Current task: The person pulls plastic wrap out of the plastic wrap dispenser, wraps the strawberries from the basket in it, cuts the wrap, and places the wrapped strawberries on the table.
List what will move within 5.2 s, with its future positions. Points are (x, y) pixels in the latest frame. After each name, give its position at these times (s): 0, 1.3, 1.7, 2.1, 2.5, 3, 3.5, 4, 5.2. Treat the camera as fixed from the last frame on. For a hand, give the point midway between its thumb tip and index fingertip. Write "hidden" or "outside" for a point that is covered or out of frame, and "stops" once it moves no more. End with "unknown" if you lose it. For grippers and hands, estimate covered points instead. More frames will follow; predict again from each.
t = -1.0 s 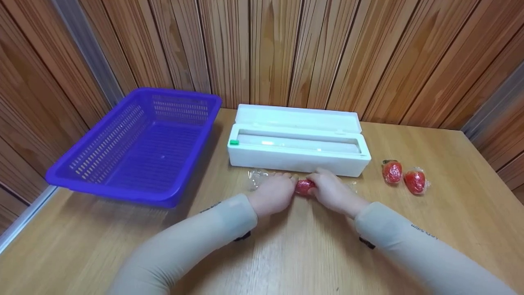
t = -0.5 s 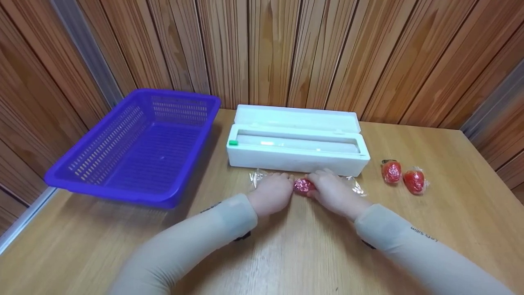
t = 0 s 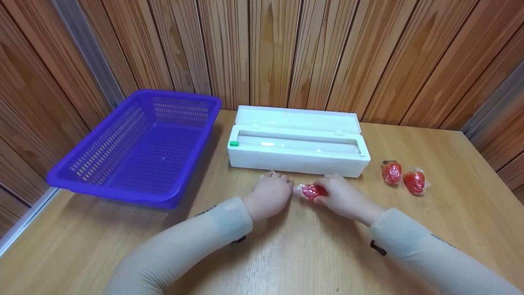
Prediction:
strawberry in clear plastic wrap: (312, 192) (312, 165) (319, 167) (323, 169) (323, 167) (339, 170) (376, 189) (418, 195) (412, 200)
left hand: (294, 188) (316, 165) (321, 165) (325, 167) (324, 165) (341, 172) (379, 187) (417, 193) (415, 207)
right hand: (316, 193) (321, 168) (326, 163) (329, 168) (332, 162) (355, 156) (387, 174) (430, 186) (421, 195)

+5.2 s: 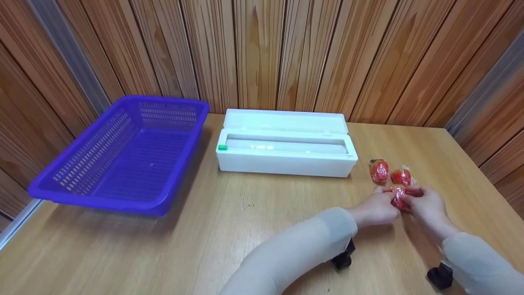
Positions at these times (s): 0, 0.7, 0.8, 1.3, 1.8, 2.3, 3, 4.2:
left hand: (402, 204) (405, 205) (403, 205) (364, 197) (284, 196) (262, 202) (269, 201) unknown
right hand: (407, 192) (407, 188) (407, 185) (372, 182) (334, 195) (333, 197) unknown

